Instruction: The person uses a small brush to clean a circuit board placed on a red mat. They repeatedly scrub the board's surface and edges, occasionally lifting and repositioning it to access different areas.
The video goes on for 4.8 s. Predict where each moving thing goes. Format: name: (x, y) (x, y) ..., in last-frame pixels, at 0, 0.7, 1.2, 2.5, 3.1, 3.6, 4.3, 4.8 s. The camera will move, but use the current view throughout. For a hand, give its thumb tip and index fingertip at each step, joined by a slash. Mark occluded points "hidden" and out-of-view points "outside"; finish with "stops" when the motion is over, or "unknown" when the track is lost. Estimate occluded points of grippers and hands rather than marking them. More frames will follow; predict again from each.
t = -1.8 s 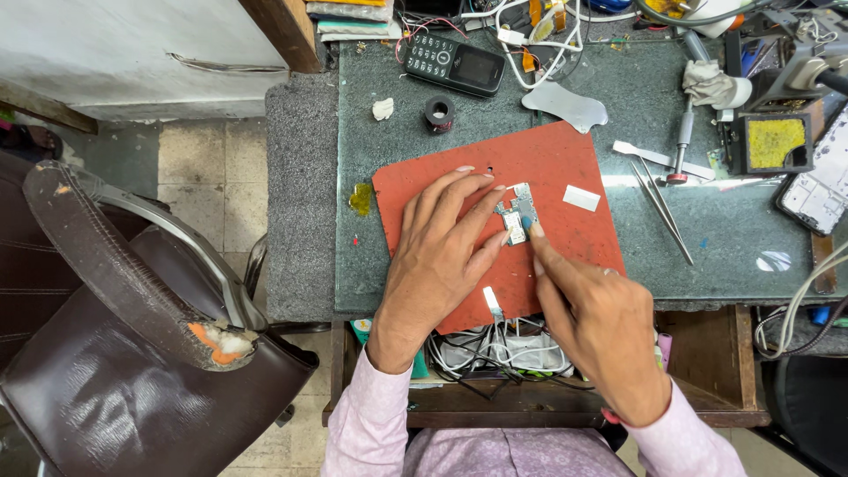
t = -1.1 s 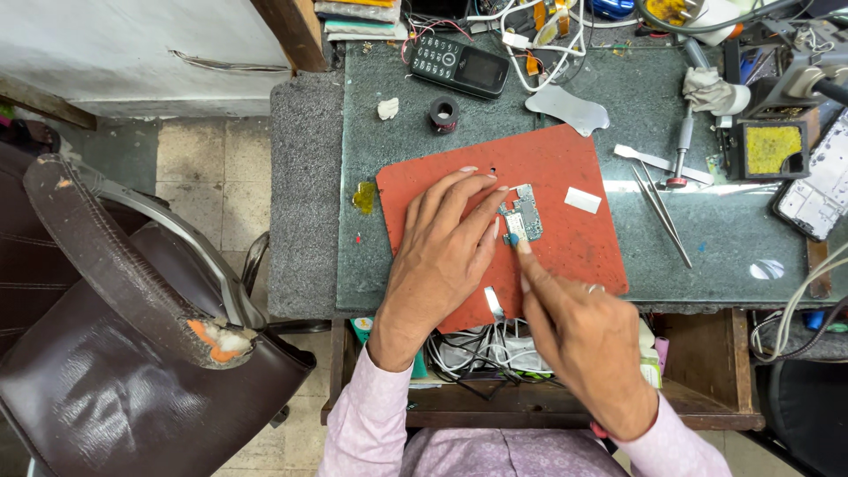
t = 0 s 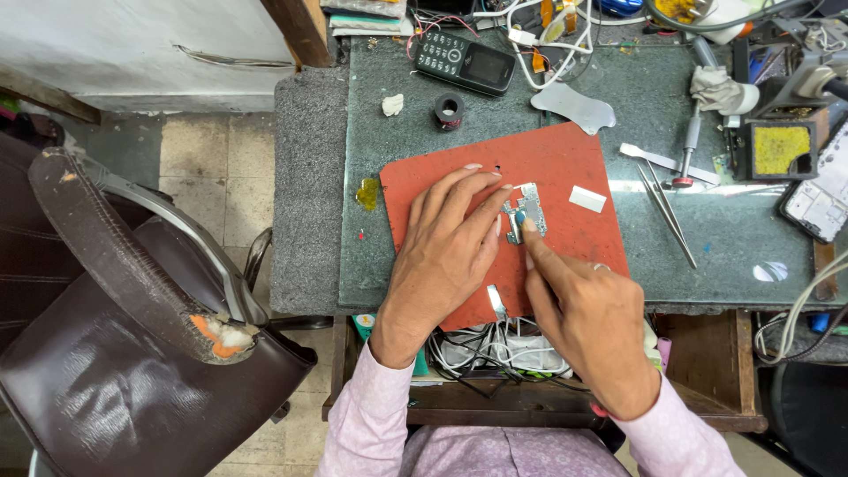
small phone circuit board: (527, 212) (528, 212) (526, 211) (523, 214) (523, 214) (520, 234) (527, 239) (526, 237)
blue and green toothbrush: (521, 219) (513, 216) (517, 221) (524, 237) (577, 251) (588, 250) (575, 252) (573, 251)
left hand: (497, 226)/(503, 188) (496, 226)/(505, 187) (497, 227)/(504, 187) (498, 224)/(501, 187) (546, 251)/(493, 187) (521, 262)/(490, 191) (524, 263)/(508, 231) (525, 262)/(510, 227)
right hand: (532, 264)/(523, 223) (527, 267)/(519, 221) (531, 268)/(523, 226) (538, 286)/(530, 239) (577, 281)/(588, 241) (589, 273)/(598, 235) (575, 269)/(584, 235) (573, 269)/(582, 236)

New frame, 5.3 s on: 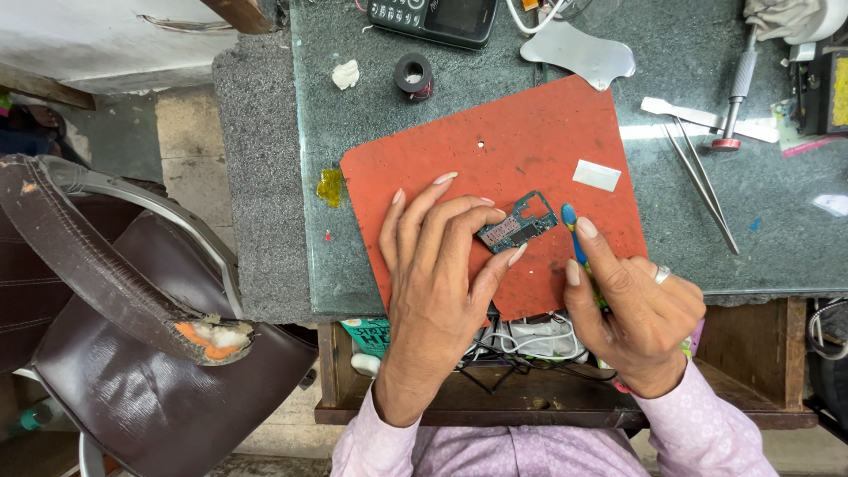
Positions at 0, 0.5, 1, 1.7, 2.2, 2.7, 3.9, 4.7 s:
blue and green toothbrush: (575, 236) (574, 235) (573, 235) (562, 234) (528, 231) (510, 239) (503, 249) (513, 238)
left hand: (516, 254)/(495, 216) (515, 254)/(494, 216) (515, 253)/(494, 215) (482, 244)/(482, 198) (482, 245)/(480, 208) stops
right hand: (576, 257)/(584, 221) (575, 255)/(584, 219) (575, 255)/(583, 219) (572, 264)/(571, 224) (544, 281)/(534, 241) (533, 279)/(526, 238) (539, 281)/(530, 239) (536, 269)/(521, 233)

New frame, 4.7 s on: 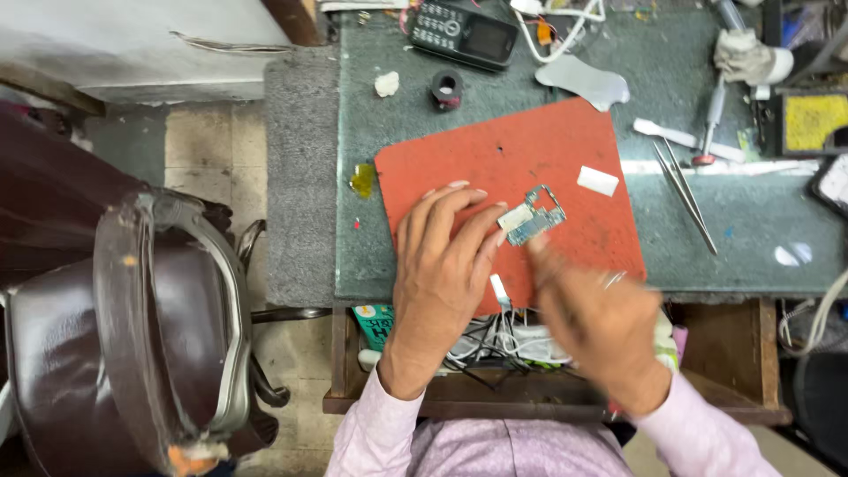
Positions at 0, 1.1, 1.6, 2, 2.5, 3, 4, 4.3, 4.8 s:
small phone circuit board: (531, 217) (530, 216) (527, 212) (527, 211) (527, 210) (524, 212) (519, 244) (526, 245) (512, 246)
blue and green toothbrush: (527, 232) (541, 200) (536, 206) (528, 197) (531, 205) (535, 218) (588, 254) (587, 255) (591, 263)
left hand: (499, 237)/(499, 205) (499, 238)/(496, 206) (497, 234)/(495, 201) (498, 232)/(495, 200) (500, 233)/(498, 198) (515, 242)/(492, 199) (524, 290)/(495, 232) (525, 312)/(517, 238) (505, 281)/(518, 197)
right hand: (547, 261)/(536, 227) (553, 244)/(545, 210) (553, 245)/(540, 210) (545, 246)/(531, 203) (548, 247)/(537, 210) (554, 262)/(547, 229) (595, 278)/(601, 245) (593, 279)/(600, 246) (593, 286)/(602, 251)

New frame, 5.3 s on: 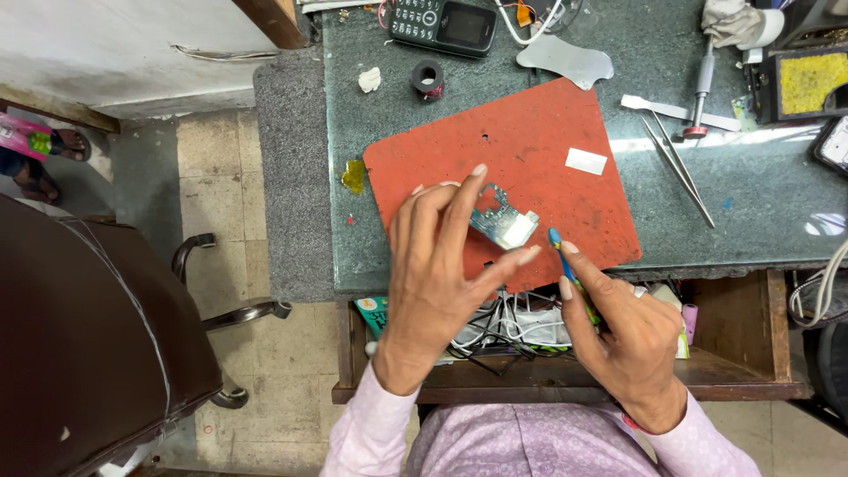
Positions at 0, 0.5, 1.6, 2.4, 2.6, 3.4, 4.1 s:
blue and green toothbrush: (562, 256) (553, 254) (518, 222) (511, 213) (523, 231) (518, 214) (525, 223)
left hand: (527, 254)/(473, 171) (495, 262)/(494, 190) (503, 252)/(485, 185) (499, 250)/(487, 189) (500, 253)/(487, 191) (497, 249)/(488, 192) (498, 250)/(495, 211)
right hand: (567, 279)/(570, 241) (558, 281)/(561, 240) (539, 269)/(525, 230) (538, 265)/(521, 220) (545, 284)/(529, 233) (544, 271)/(525, 223) (554, 279)/(533, 232)

